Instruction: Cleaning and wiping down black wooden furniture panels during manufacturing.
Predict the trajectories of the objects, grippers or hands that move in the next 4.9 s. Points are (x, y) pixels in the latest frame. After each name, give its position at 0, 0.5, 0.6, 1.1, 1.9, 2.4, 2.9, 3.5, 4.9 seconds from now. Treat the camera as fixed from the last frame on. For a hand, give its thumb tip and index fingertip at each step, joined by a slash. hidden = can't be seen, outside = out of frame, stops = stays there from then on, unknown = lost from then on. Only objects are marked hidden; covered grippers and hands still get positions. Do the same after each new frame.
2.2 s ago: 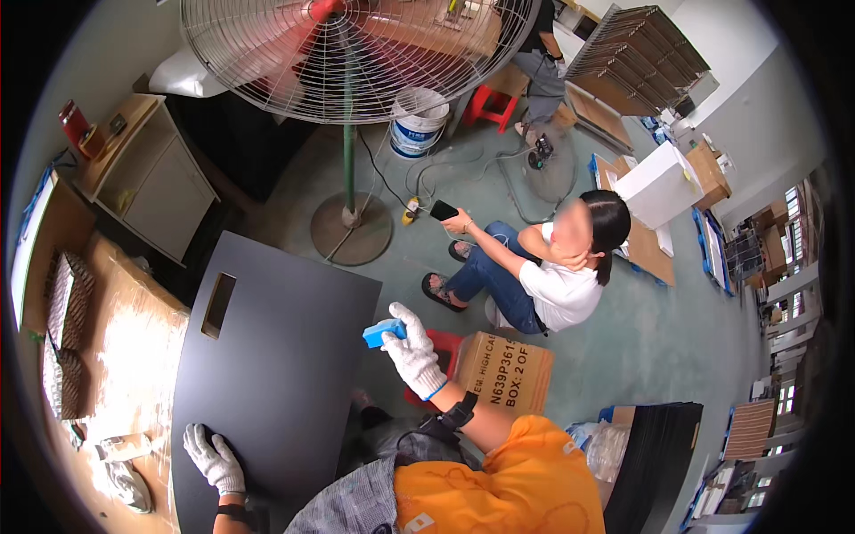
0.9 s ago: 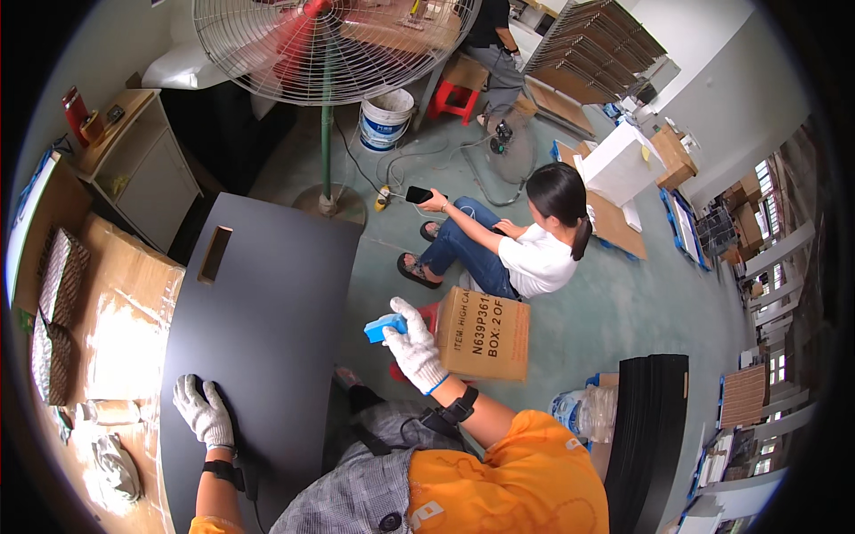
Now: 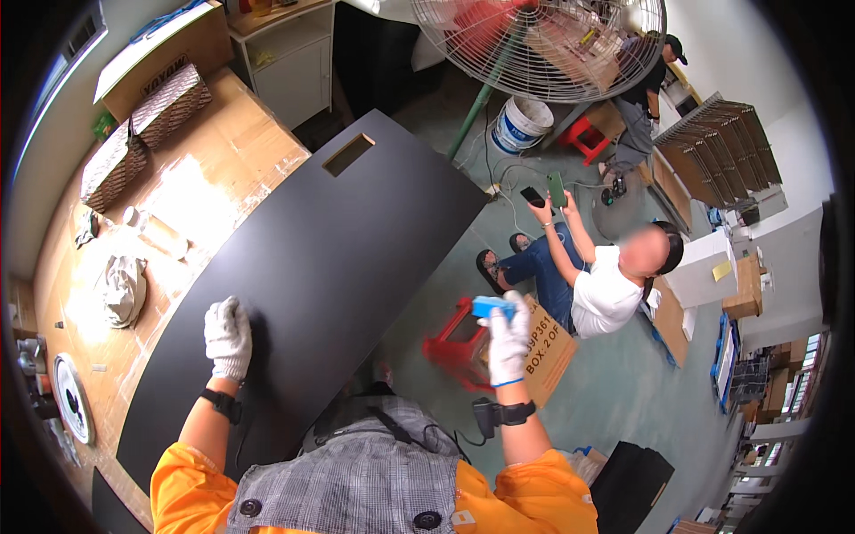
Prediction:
blue sponge block: (492, 308) (457, 272) (457, 270) (418, 318) (398, 344) (371, 381) (344, 410) (329, 422) (321, 440)
long black panel with slot: (301, 287) (298, 299) (298, 300) (298, 305) (297, 309) (292, 314) (285, 318) (253, 353) (253, 353)
right hand: (495, 311)/(508, 293) (453, 277)/(469, 260) (453, 275)/(468, 258) (416, 322)/(428, 302) (392, 352)/(407, 335) (367, 388)/(381, 370) (342, 417)/(351, 399) (330, 430)/(335, 415) (314, 443)/(330, 433)

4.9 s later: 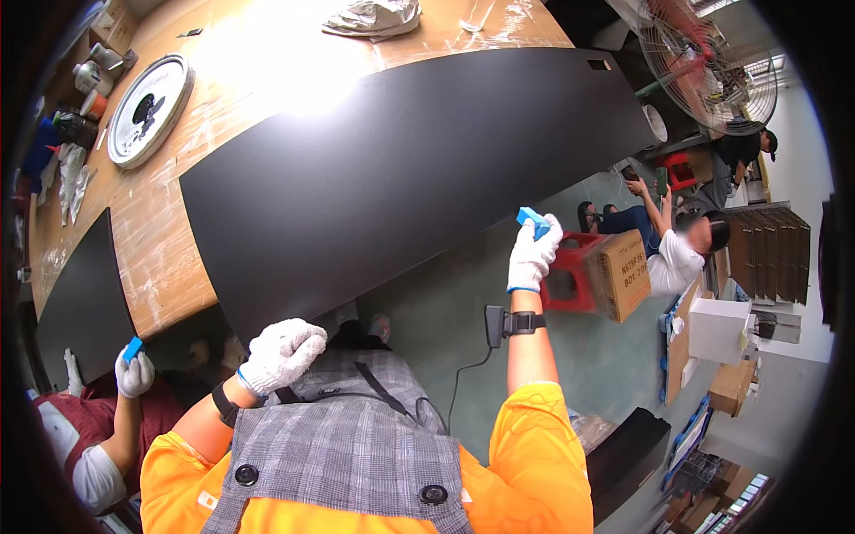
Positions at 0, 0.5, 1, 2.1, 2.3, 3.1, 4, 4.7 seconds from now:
blue sponge block: (532, 222) (502, 233) (420, 276) (295, 344) (256, 366) (295, 346) (228, 159) (175, 92)
left hand: (318, 341)/(320, 340) (319, 369)/(321, 366) (297, 393)/(299, 388) (218, 411)/(223, 406) (217, 411)/(222, 406) (218, 406)/(223, 402) (200, 379)/(207, 374) (225, 381)/(236, 382)
right hand: (524, 222)/(546, 216) (490, 237)/(512, 228) (414, 282)/(433, 266) (295, 345)/(308, 334) (265, 366)/(271, 352) (302, 346)/(306, 337) (234, 197)/(235, 161) (173, 132)/(178, 97)

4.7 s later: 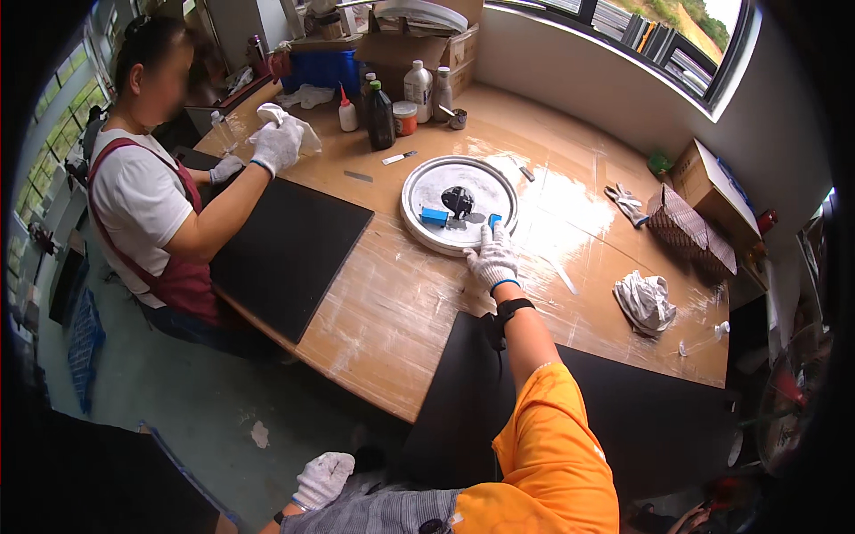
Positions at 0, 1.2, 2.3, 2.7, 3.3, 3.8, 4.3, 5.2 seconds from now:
blue sponge block: (494, 223) (513, 249) stops
long black panel with slot: (601, 421) (582, 413) (610, 445) (634, 445) (679, 388) (686, 392) (691, 374) (685, 348)
left hand: (349, 461)/(350, 464) (402, 429)/(400, 419) (419, 508)/(413, 515) (406, 464)/(389, 499) (358, 351)/(363, 391) (499, 468)/(481, 472) (677, 414)/(705, 384) (690, 355)/(675, 335)
right hand: (467, 251)/(489, 225) (561, 464)/(549, 476) (630, 520)/(620, 511) (673, 477)/(643, 483) (699, 401)/(707, 393) (704, 397)/(716, 387) (703, 388)/(718, 375) (665, 384)/(655, 380)

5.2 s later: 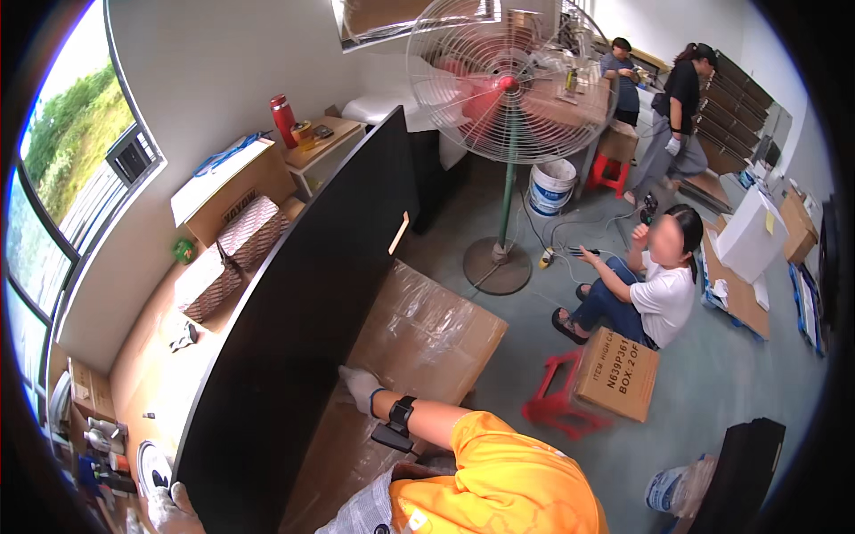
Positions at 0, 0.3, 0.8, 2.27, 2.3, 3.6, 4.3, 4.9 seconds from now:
long black panel with slot: (301, 334) (307, 356) (337, 488) hidden hidden hidden hidden hidden
left hand: (171, 487)/(161, 490) (187, 514)/(170, 523) outside unknown
right hand: (334, 368)/(331, 374) (346, 386)/(336, 391) (336, 410)/(330, 422) unknown

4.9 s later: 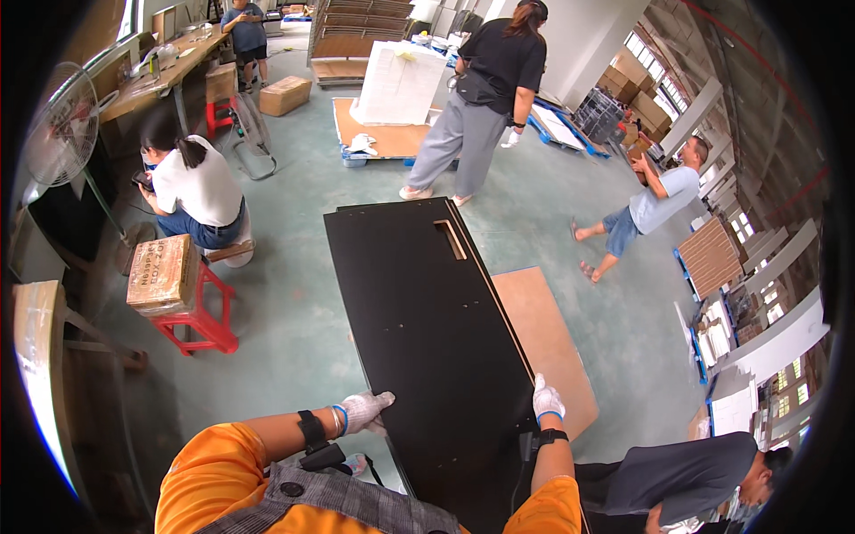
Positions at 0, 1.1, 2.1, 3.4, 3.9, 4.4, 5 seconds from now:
long black panel with slot: (448, 374) (451, 370) (470, 388) (482, 444) (495, 476) (507, 489) (507, 489)
left hand: (392, 395)/(395, 414) (401, 381)/(383, 410) (427, 404)/(412, 408) (411, 422)/(428, 394) (397, 396)/(422, 375) (415, 408)/(437, 388) (425, 493)/(452, 478)
right hand: (542, 374)/(543, 393) (539, 386)/(539, 389) (553, 422)/(552, 426) outside outside outside outside

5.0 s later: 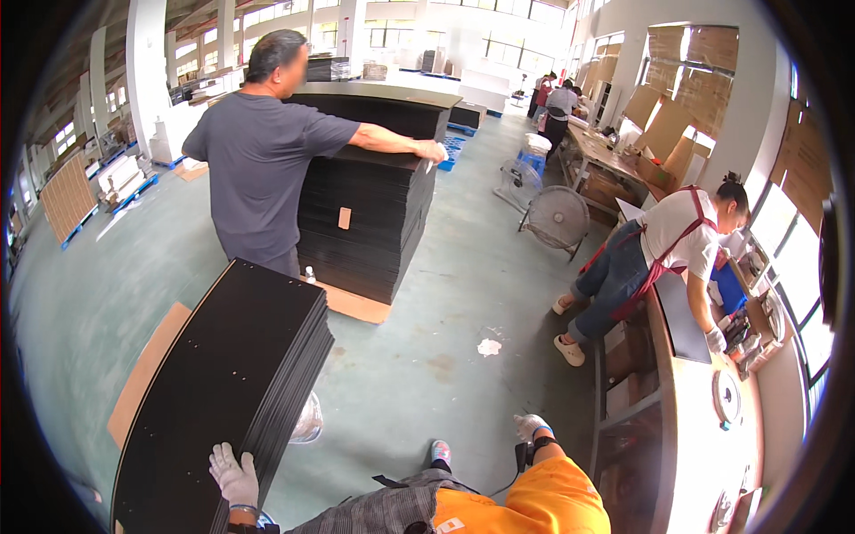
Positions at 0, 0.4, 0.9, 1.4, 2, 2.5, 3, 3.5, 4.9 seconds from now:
black panel with slot and drill holes: (361, 144) (361, 144) (361, 144) (361, 144) (361, 144) (361, 144) (322, 118) (317, 137) (360, 115)
long black panel with slot: (374, 92) (374, 92) (374, 92) (374, 92) (374, 92) (374, 92) (374, 92) (374, 92) (402, 101)
left hand: (245, 460)/(222, 448) (328, 395)/(303, 380) (421, 331)/(399, 319) (437, 256)/(424, 250) (416, 206)/(403, 206) (381, 198)/(367, 196) (331, 179)/(326, 186) (326, 180)/(318, 191) (475, 137)/(466, 117)
right hand: (513, 418)/(517, 428) (551, 393)/(549, 404) (574, 420)/(571, 428) (560, 358)/(559, 361) (536, 259)/(535, 267) (444, 157)/(436, 161) (374, 136)/(361, 149) (404, 131)/(397, 140) (478, 114)/(477, 116)

